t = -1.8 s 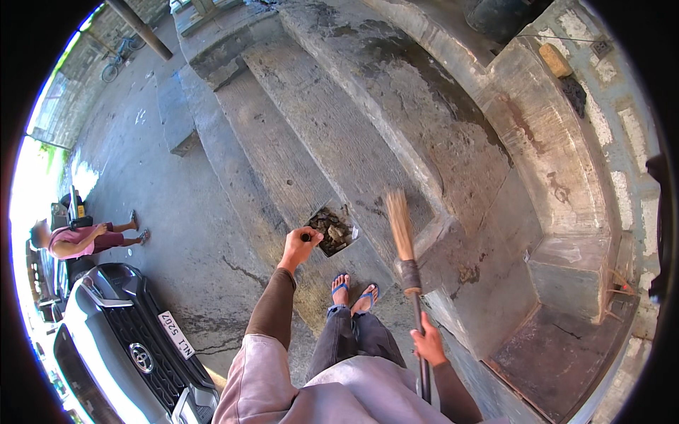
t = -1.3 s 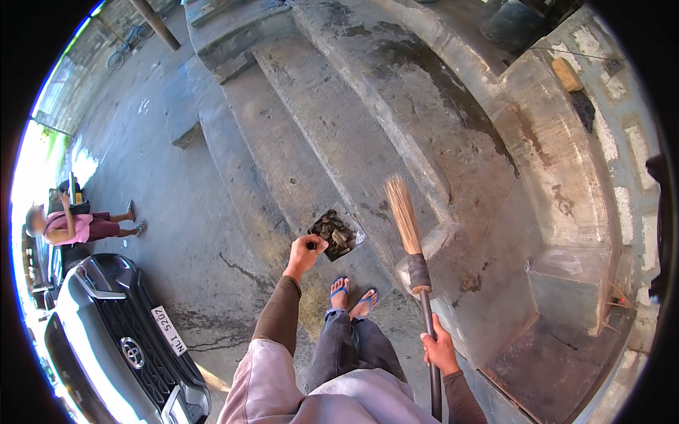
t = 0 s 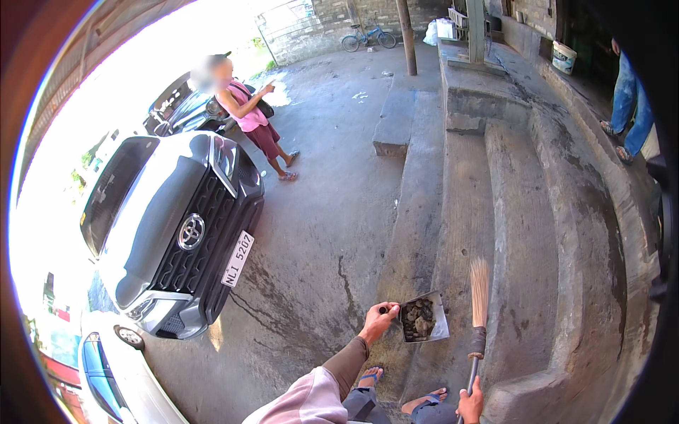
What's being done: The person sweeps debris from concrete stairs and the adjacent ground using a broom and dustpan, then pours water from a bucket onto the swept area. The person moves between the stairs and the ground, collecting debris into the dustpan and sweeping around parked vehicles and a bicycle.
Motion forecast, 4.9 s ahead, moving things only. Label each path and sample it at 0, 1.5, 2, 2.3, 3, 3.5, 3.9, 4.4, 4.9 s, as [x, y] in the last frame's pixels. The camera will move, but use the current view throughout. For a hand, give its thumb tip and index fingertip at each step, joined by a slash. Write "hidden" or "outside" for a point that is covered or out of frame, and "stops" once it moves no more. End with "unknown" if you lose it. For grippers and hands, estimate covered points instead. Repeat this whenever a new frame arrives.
long-handled stick broom: [476, 352] [421, 393] [428, 397] [426, 400] [567, 296] [583, 181] [584, 130] [585, 91] [574, 84]
metal dustpan with long handle: [422, 318] [406, 319] [407, 321] [402, 322] [412, 257] [463, 173] [506, 113] [528, 63] [534, 62]
left hand: [398, 307]/[396, 312] [390, 309]/[385, 312] [388, 310]/[382, 313] [381, 307]/[379, 310] [366, 204]/[361, 220] [429, 132]/[427, 145] [474, 78]/[473, 88] [507, 38]/[504, 45] [527, 53]/[522, 55]
right hand: [462, 391]/[471, 385] outside/[414, 421] outside/[419, 423] outside [555, 357]/[554, 342] [591, 211]/[591, 215] [591, 142]/[592, 151] [590, 94]/[592, 105] [574, 85]/[578, 92]

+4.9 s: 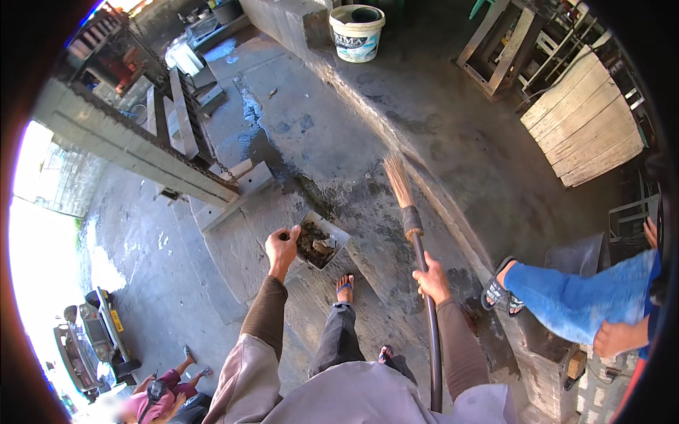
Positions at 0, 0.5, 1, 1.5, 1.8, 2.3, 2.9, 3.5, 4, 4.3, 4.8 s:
long-handled stick broom: [414, 231] [376, 268] [362, 282] [390, 269] [373, 281] [356, 278] [385, 185] [373, 85] [310, 37] [302, 34] [298, 52]
metal dustpan with long handle: [319, 242] [317, 206] [314, 207] [307, 214] [303, 212] [294, 214] [290, 216] [288, 181] [267, 109] [263, 89] [254, 73]
left hand: [298, 227]/[291, 238] [320, 191]/[311, 201] [318, 191]/[309, 200] [300, 203]/[291, 211] [300, 204]/[291, 212] [298, 203]/[291, 213] [251, 253]/[255, 258] [231, 208]/[240, 215] [234, 134]/[245, 140] [243, 104]/[251, 108] [246, 77]/[249, 82]
right hand: [417, 275]/[425, 252] [391, 318]/[400, 292] [374, 328]/[384, 301] [389, 311]/[403, 292] [386, 339]/[396, 311] [381, 327]/[382, 293] [407, 242]/[415, 214] [414, 102]/[405, 94] [338, 33]/[328, 35] [322, 32]/[319, 34] [315, 47]/[315, 51]

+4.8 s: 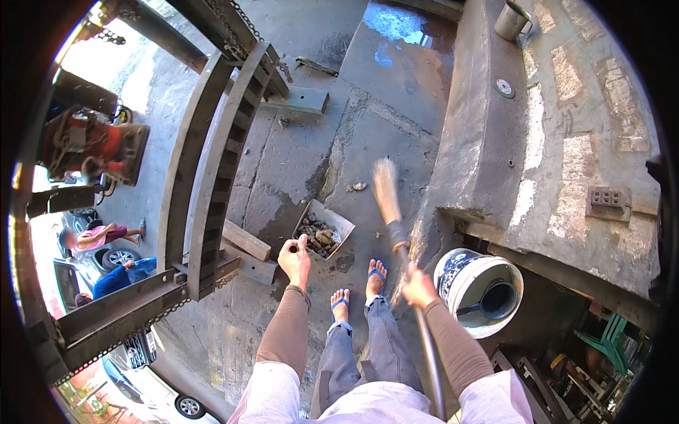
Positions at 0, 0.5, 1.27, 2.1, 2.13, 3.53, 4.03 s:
long-handled stick broom: [400, 245] [398, 257] [372, 286] [406, 245] [402, 248] [356, 308] [341, 306]
metal dustpan with long handle: [323, 230] [326, 218] [325, 219] [325, 222] [325, 223] [297, 256] [294, 263]
left hand: [304, 234]/[301, 247] [315, 222]/[309, 232] [315, 222]/[309, 234] [305, 232]/[301, 244] [305, 233]/[302, 244] [278, 277]/[279, 285] [270, 284]/[272, 292]
right hand: [407, 286]/[411, 270] [406, 305]/[413, 279] [391, 332]/[396, 308] [415, 299]/[422, 275] [411, 302]/[416, 277] [381, 352]/[383, 328] [363, 344]/[364, 321]

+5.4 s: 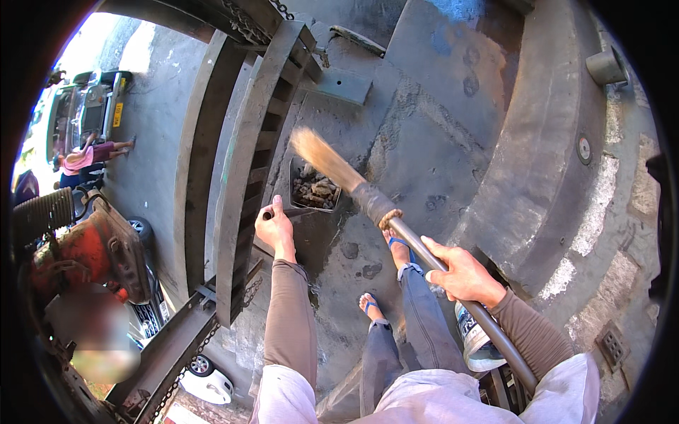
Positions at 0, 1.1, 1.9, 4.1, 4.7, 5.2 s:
long-handled stick broom: [389, 217] [319, 160] [347, 199] [368, 282] [373, 299] [326, 250]
metal dustpan with long handle: [315, 185] [317, 223] [311, 225] [318, 252] [321, 266] [320, 283]
left hand: [278, 195]/[279, 209] [255, 265]/[263, 273] [257, 265]/[262, 272] [295, 283]/[303, 288] [309, 296]/[315, 301] [314, 316]/[321, 318]
right hand: [431, 268]/[421, 236] [327, 189]/[324, 181] [379, 240]/[370, 210] [394, 308]/[393, 286] [405, 329]/[397, 302] [351, 271]/[347, 258]

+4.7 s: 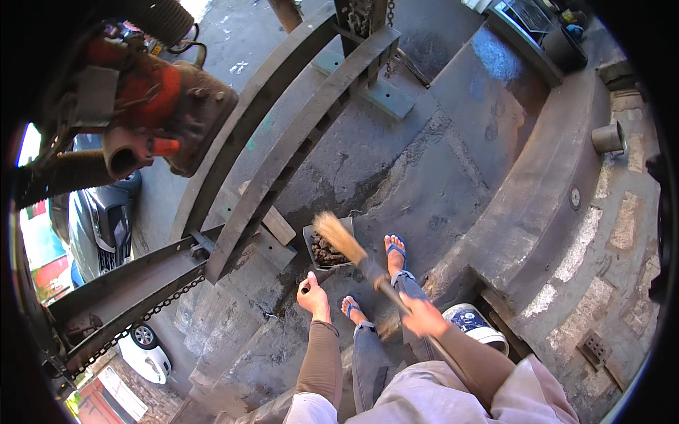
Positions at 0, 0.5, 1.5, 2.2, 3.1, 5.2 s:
long-handled stick broom: [381, 282] [346, 228] [388, 347] [353, 364] [251, 365] [222, 352]
metal dustpan with long handle: [329, 246] [322, 264] [306, 310] [309, 362] [315, 388] [372, 398]
left hand: [309, 273]/[312, 280] [307, 296]/[312, 301] [312, 331]/[313, 334] [321, 374]/[325, 376] [321, 388]/[327, 385] [411, 414]/outside
right hand: [408, 316]/[402, 290] [365, 253]/[362, 240] [410, 384]/[414, 359] [394, 386]/[384, 373] [260, 368]/[263, 368] [232, 345]/[233, 342]

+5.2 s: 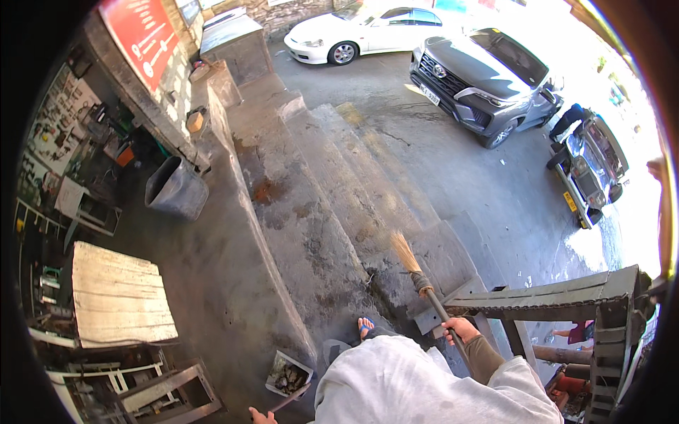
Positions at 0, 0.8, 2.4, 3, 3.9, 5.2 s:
long-handled stick broom: [426, 290] [391, 210] [431, 164] [479, 168] [516, 162] [525, 152]
left hand: [256, 404]/[244, 400] [264, 210]/[257, 205] [419, 143]/[424, 145] [466, 169]/[468, 169] [509, 175]/[509, 175] [515, 156]/[517, 156]
right hand: [443, 326]/[445, 327] [409, 240]/[412, 239] [484, 166]/[487, 180] [497, 177]/[495, 177] [534, 172]/[532, 173] [542, 148]/[539, 145]

